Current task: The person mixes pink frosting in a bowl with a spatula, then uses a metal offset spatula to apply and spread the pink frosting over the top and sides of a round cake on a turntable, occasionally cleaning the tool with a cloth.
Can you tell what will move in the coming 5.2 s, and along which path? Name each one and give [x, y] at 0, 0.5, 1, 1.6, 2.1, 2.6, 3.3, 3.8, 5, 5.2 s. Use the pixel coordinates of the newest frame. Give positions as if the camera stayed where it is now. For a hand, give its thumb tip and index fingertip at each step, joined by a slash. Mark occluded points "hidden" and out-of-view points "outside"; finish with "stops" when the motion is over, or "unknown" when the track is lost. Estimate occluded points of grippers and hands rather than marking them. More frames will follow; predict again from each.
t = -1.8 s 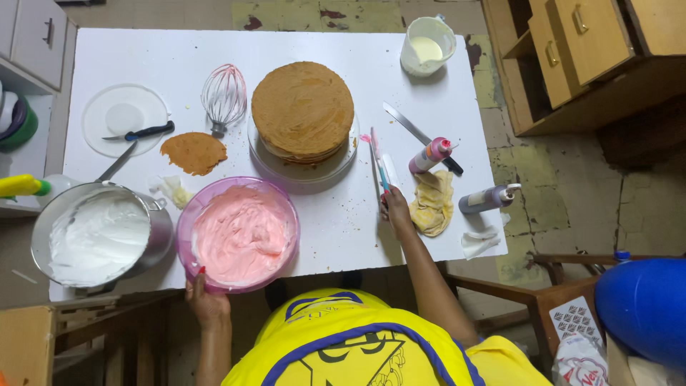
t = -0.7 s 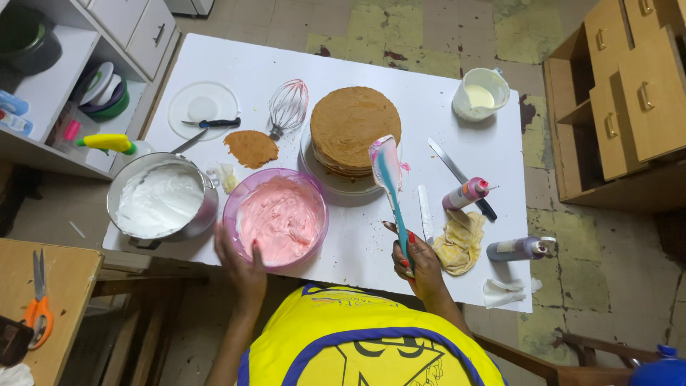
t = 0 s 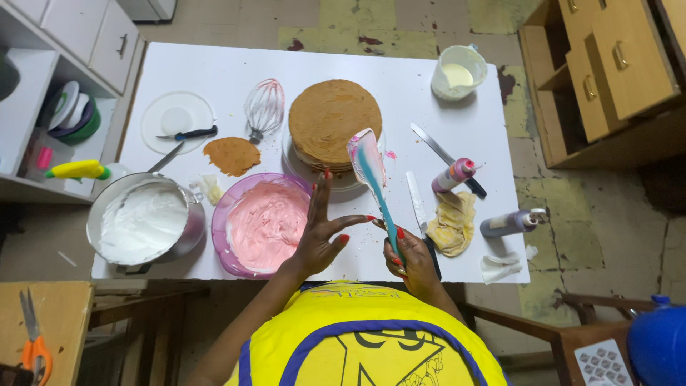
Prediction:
teal-handled rubber spatula: [379, 194] [389, 198] [414, 191] [470, 220] [515, 204] [433, 208] [409, 225] [321, 224] [283, 248] [304, 214]
yellow cloth: [452, 223] [452, 223] [452, 223] [449, 220] [448, 226] [378, 242] [363, 214] [324, 236] stops
left hand: [348, 241]/[369, 217] [374, 226]/[381, 193] [329, 210]/[350, 179] [337, 267]/[377, 284] [357, 238]/[375, 238] [368, 235]/[372, 233] [393, 245]/[404, 232] [233, 263]/[232, 271] [203, 233]/[196, 217] [195, 235]/[191, 243]
right hand: [401, 232]/[379, 227] [409, 236]/[387, 230] [404, 233]/[399, 216] [447, 244]/[455, 245] [458, 225]/[466, 232] [414, 242]/[422, 234] [419, 263]/[428, 250] [349, 249]/[348, 237] [310, 257]/[294, 247] [335, 228]/[326, 219]

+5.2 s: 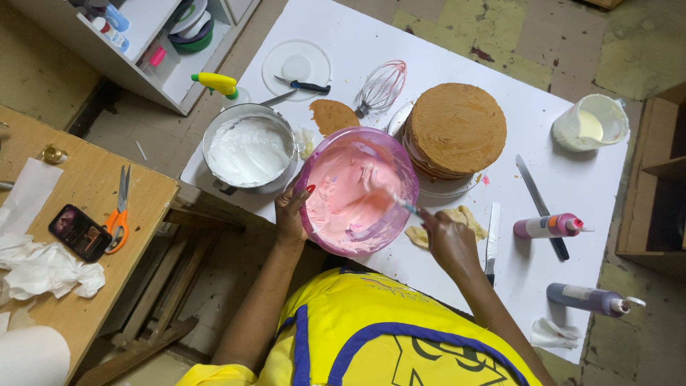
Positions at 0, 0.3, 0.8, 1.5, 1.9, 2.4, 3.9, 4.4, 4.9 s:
purple bowl of pink frosting: [357, 191] [362, 196] [357, 193] [365, 204] [357, 199] [355, 192] [361, 196] [361, 210] [362, 194]
teal-handled rubber spatula: [399, 200] [391, 217] [410, 188] [376, 201] [399, 192] [360, 227] [375, 202] [391, 186] [381, 193]
left hand: [315, 181]/[309, 187] [316, 183]/[310, 163] [320, 177]/[318, 155] [321, 185]/[320, 171] [313, 181]/[312, 167] [315, 184]/[311, 174] [319, 185]/[316, 170] [336, 190]/[339, 172] [318, 183]/[316, 162]
right hand: [425, 227]/[418, 215] [421, 237]/[415, 229] [446, 210]/[434, 201] [406, 217]/[401, 214] [423, 214]/[425, 218] [386, 237]/[377, 230] [387, 225]/[378, 215] [426, 201]/[412, 193] [405, 220]/[399, 206]

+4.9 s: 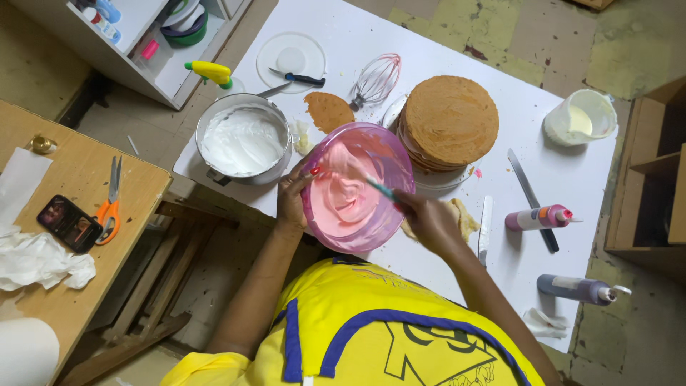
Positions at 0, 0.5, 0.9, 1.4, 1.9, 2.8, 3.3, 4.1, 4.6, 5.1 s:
purple bowl of pink frosting: [357, 187] [354, 192] [350, 173] [361, 178] [353, 182] [345, 182] [345, 210] [339, 181] [346, 191] [349, 191]
teal-handled rubber spatula: [375, 184] [371, 181] [374, 224] [391, 190] [398, 204] [380, 207] [387, 178] [365, 231] [392, 196] [390, 179]
left hand: [313, 174]/[311, 154] [313, 180]/[309, 165] [300, 170]/[297, 153] [312, 166]/[310, 148] [306, 168]/[306, 151] [296, 175]/[294, 154] [331, 192]/[336, 189] [288, 177]/[287, 165] [292, 182]/[293, 173] [301, 180]/[301, 164]
right hand: [399, 211]/[393, 198] [389, 199]/[382, 189] [400, 244]/[389, 232] [403, 222]/[398, 208] [413, 224]/[414, 225] [407, 225]/[400, 215] [422, 195]/[407, 185] [385, 243]/[377, 242] [416, 219]/[411, 213] [424, 207]/[413, 193]

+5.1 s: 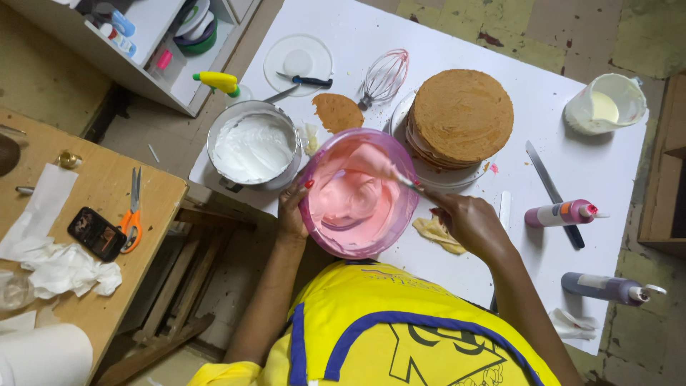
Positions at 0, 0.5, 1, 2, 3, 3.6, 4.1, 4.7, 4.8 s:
purple bowl of pink frosting: [359, 193] [356, 174] [370, 185] [391, 183] [361, 176] [367, 182] [356, 188] stops
teal-handled rubber spatula: [401, 179] [400, 183] [395, 187] [440, 246] [370, 238] [376, 231] [392, 215] [378, 229] [391, 219]
left hand: [310, 184]/[310, 167] [300, 176]/[299, 162] [344, 187]/[346, 167] [398, 221]/[389, 238] [318, 179]/[317, 159] [316, 178]/[315, 160] [308, 183]/[308, 168] [305, 183]/[306, 168] [299, 186]/[298, 173]
right hand: [437, 207]/[425, 192] [421, 209]/[420, 197] [412, 212]/[409, 201] [459, 264]/[455, 249] [398, 258]/[386, 252] [406, 244]/[395, 233] [430, 234]/[418, 220] [407, 253]/[394, 238] [420, 247]/[409, 231]

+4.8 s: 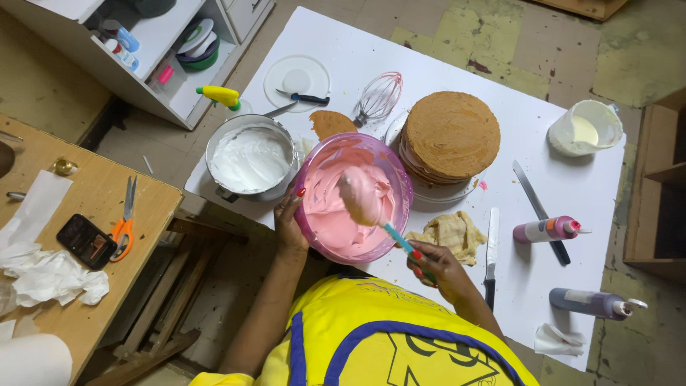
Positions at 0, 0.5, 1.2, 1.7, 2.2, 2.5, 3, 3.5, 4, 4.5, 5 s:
teal-handled rubber spatula: [388, 228] [517, 164] [384, 226] [369, 248] [491, 162] [416, 198] [378, 224] stops
yellow cloth: [450, 237] [450, 237] [450, 237] [450, 237] [450, 237] [450, 237] [450, 237] [450, 237] [499, 193] [513, 192] [513, 192]
metal offset spatula with black handle: [491, 257] [491, 257] [491, 257] [491, 257] [491, 257] [491, 257] [491, 257] [514, 258] [544, 298] [544, 297] [573, 304]
left hand: [299, 193]/[298, 181] [306, 196]/[307, 188] [306, 198]/[305, 188] [303, 196]/[306, 191] [307, 207]/[298, 207] [308, 215]/[294, 202] [393, 217]/[404, 213] [466, 275]/[477, 258] [496, 215]/[500, 190] [480, 228]/[488, 221] [499, 274]/[506, 269]
right hand: [416, 256]/[405, 241] [515, 204]/[523, 191] [410, 240]/[406, 236] [395, 259]/[384, 254] [503, 197]/[507, 188] [439, 230]/[438, 218] [472, 255]/[480, 247] [497, 299]/[505, 290] [543, 349]/[542, 331] [541, 342]/[547, 329] [550, 344]/[556, 336]

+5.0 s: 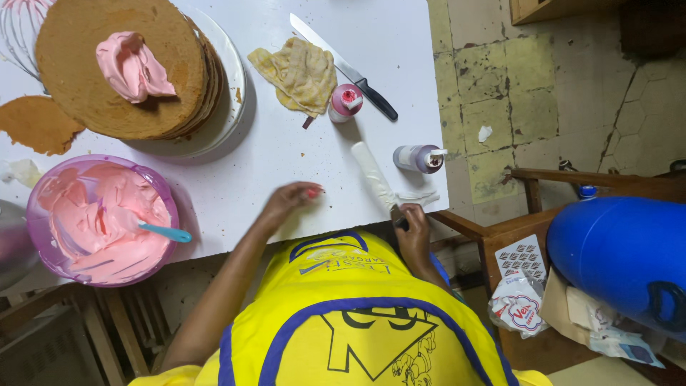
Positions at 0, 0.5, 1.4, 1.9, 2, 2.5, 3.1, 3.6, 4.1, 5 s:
metal offset spatula with black handle: [384, 191] [313, 186] [288, 170] [301, 165] [299, 169] [267, 206] [220, 206] [218, 203] [218, 195] [170, 207]
white tissue: [418, 198] [415, 199] [236, 243] [263, 213] [273, 201] [340, 190] [376, 199] [389, 219] [392, 236] [392, 236]
left hand: [313, 196]/[319, 184] [342, 217]/[345, 213] [293, 217]/[295, 203] [285, 220]/[279, 209] [283, 226]/[275, 215] [252, 249]/[250, 234] [227, 257]/[231, 243] [228, 253]/[233, 239] [224, 246]/[227, 233] [198, 264]/[180, 235]
right hand: [394, 225]/[394, 218] [421, 192]/[449, 197] [290, 207]/[293, 188] [290, 171]/[299, 149] [303, 159]/[310, 135] [375, 127]/[399, 105] [385, 172]/[397, 166] [407, 188]/[422, 173] [427, 185]/[426, 166] [353, 93]/[395, 64]

